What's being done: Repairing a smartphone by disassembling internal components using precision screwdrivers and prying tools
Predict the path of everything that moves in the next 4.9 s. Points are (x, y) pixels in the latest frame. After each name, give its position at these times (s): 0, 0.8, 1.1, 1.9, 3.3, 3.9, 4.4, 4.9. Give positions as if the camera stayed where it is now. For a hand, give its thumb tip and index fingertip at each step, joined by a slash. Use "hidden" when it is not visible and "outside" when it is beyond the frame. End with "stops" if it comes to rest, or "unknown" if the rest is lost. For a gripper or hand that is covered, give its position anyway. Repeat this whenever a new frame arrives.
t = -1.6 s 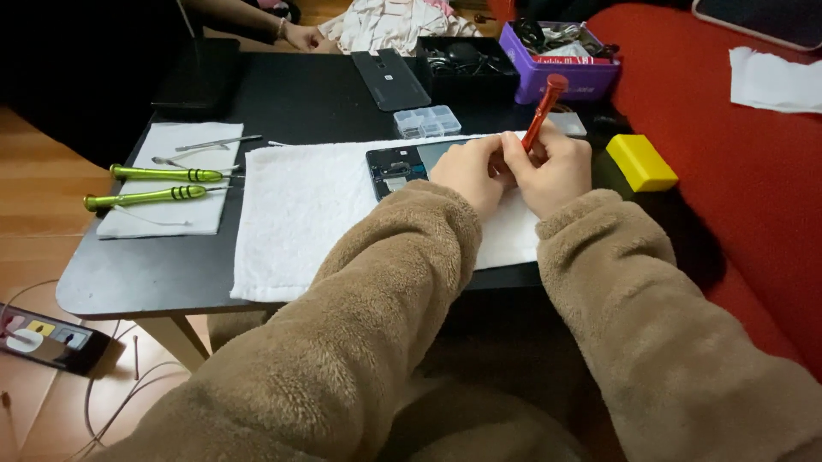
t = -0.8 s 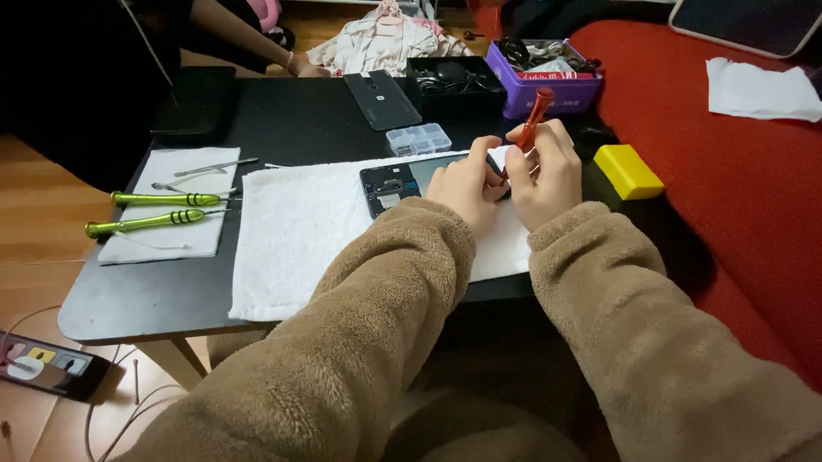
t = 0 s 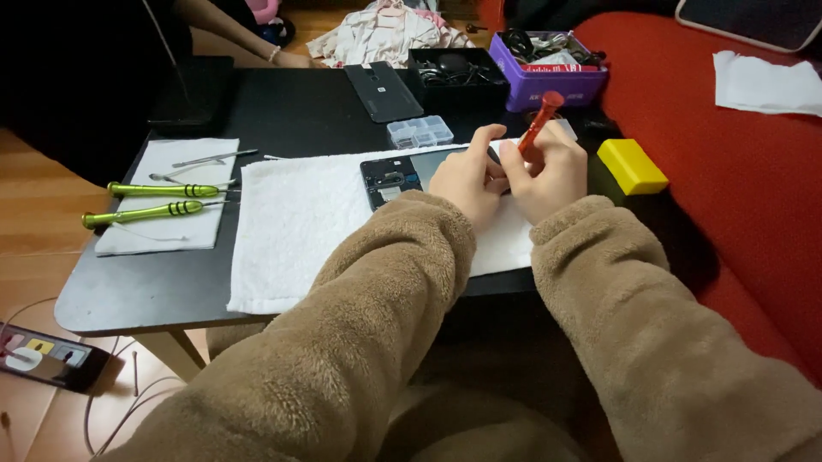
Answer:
left hand: (505, 183)/(505, 135) (511, 186)/(513, 141) (504, 182)/(506, 142) (516, 190)/(515, 134) (507, 182)/(508, 153) (509, 182)/(507, 147) (510, 182)/(513, 150) (506, 184)/(512, 155)
right hand: (504, 138)/(520, 157) (510, 137)/(525, 149) (498, 145)/(524, 153) (502, 134)/(526, 156) (504, 135)/(531, 159) (499, 138)/(532, 160) (525, 132)/(520, 138) (519, 141)/(528, 157)

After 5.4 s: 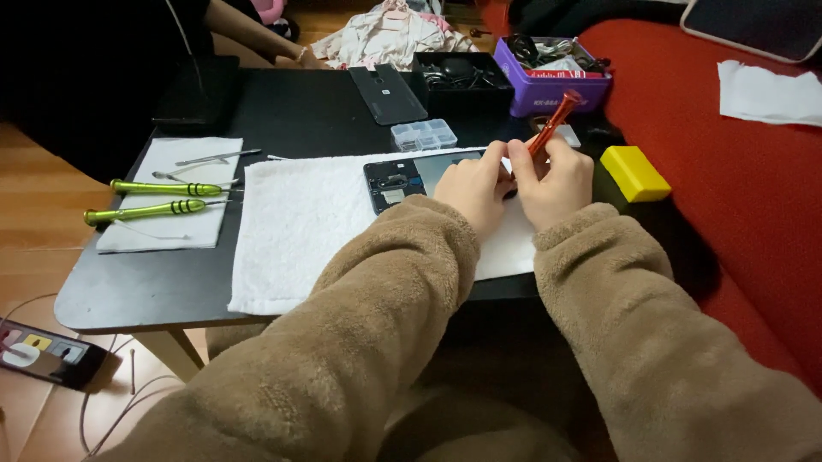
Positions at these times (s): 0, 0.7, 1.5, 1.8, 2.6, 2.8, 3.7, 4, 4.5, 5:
red precision screwdriver: (542, 137) (565, 135) (562, 132) (563, 132) (565, 132) (563, 133) (579, 129) (577, 129) (556, 133) (559, 135)
left hand: (506, 186)/(509, 160) (400, 163)/(405, 149) (403, 156)/(404, 158) (408, 155)/(407, 157) (403, 149)/(403, 143) (404, 147)/(401, 142) (462, 152)/(467, 148) (492, 169)/(493, 161) stops
right hand: (512, 142)/(526, 153) (534, 127)/(534, 147) (530, 131)/(531, 147) (531, 130)/(533, 147) (532, 131)/(534, 146) (532, 129)/(533, 147) (556, 117)/(543, 141) (556, 116)/(542, 139) (526, 126)/(527, 140) (531, 126)/(529, 139)

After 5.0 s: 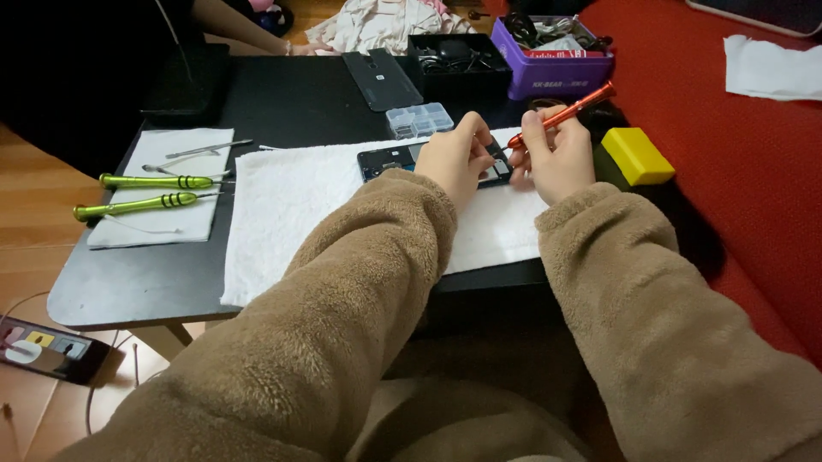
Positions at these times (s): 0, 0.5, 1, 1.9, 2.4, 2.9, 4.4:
red precision screwdriver: (557, 118) (560, 112) (552, 107) (546, 106) (546, 118) (532, 106) (542, 109)
left hand: (486, 160)/(489, 144) (500, 163)/(505, 150) (488, 165)/(517, 148) (489, 163)/(513, 147) (529, 168)/(515, 157) (517, 168)/(513, 157) (515, 171)/(521, 133)
right hand: (528, 109)/(527, 124) (534, 107)/(537, 116) (539, 108)/(534, 124) (530, 109)/(526, 132) (501, 124)/(529, 151) (525, 113)/(517, 120) (540, 114)/(533, 121)

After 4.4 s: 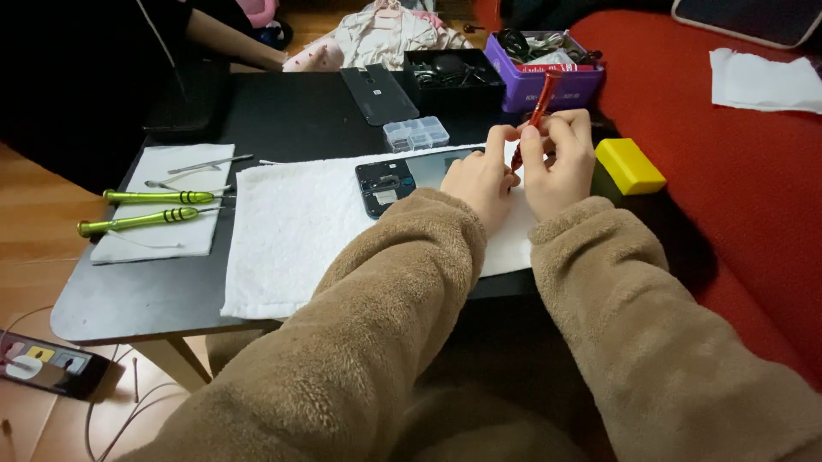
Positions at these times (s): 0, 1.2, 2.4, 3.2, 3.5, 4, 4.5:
red precision screwdriver: (534, 121) (515, 123) (554, 138) (541, 135) (531, 127) (525, 118) (533, 123)
left hand: (510, 181)/(514, 144) (506, 181)/(510, 159) (523, 181)/(508, 168) (513, 177)/(504, 169) (509, 172)/(506, 169) (506, 176)/(512, 160) (513, 167)/(506, 163)
right hand: (532, 126)/(526, 132) (522, 138)/(519, 136) (503, 136)/(537, 173) (502, 128)/(529, 168) (503, 131)/(523, 172) (518, 127)/(516, 135) (506, 131)/(531, 146)

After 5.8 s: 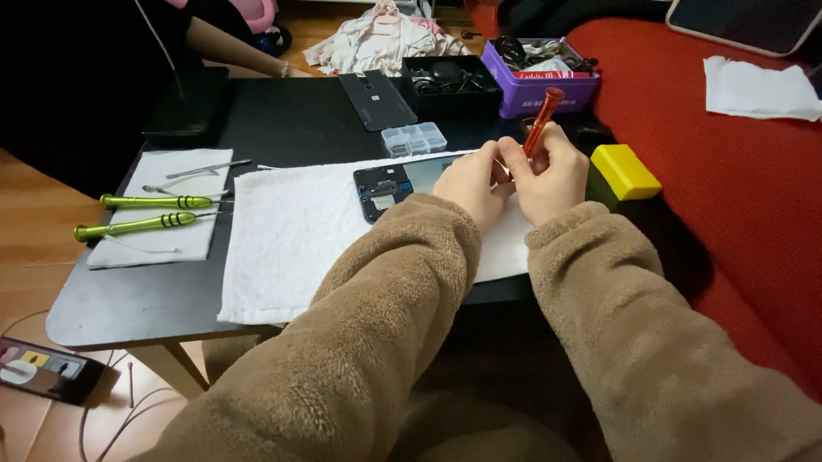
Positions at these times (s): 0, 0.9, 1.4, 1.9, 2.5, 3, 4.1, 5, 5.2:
red precision screwdriver: (534, 135) (528, 127) (548, 130) (560, 130) (559, 128) (556, 132) stops
left hand: (515, 187)/(504, 173) (510, 185)/(507, 149) (504, 185)/(509, 169) (385, 150)/(399, 151) (392, 154)/(399, 156) (383, 152)/(391, 155) (396, 154)/(393, 151) stops
right hand: (498, 136)/(532, 163) (519, 138)/(518, 144) (521, 132)/(539, 148) (544, 122)/(542, 132) (535, 125)/(537, 134) (537, 126)/(537, 139) (533, 127)/(534, 139) (527, 130)/(531, 140) (524, 129)/(529, 140)

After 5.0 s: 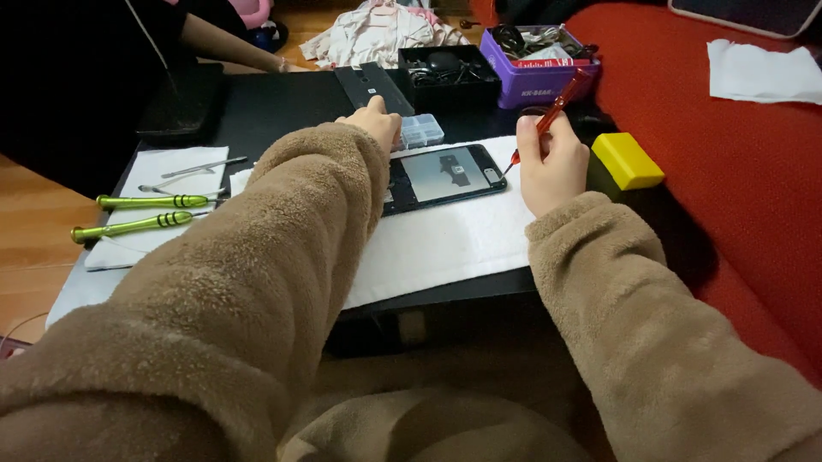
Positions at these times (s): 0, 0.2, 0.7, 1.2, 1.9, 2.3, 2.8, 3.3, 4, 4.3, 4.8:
left hand: (390, 147)/(392, 148) (391, 146)/(392, 147) (389, 146)/(389, 147) (392, 145)/(390, 144) (396, 145)/(394, 142) (395, 142)/(395, 138) (390, 153)/(396, 140) (470, 153)/(476, 149) (473, 160)/(481, 146) (473, 160)/(481, 148) (480, 159)/(488, 145)

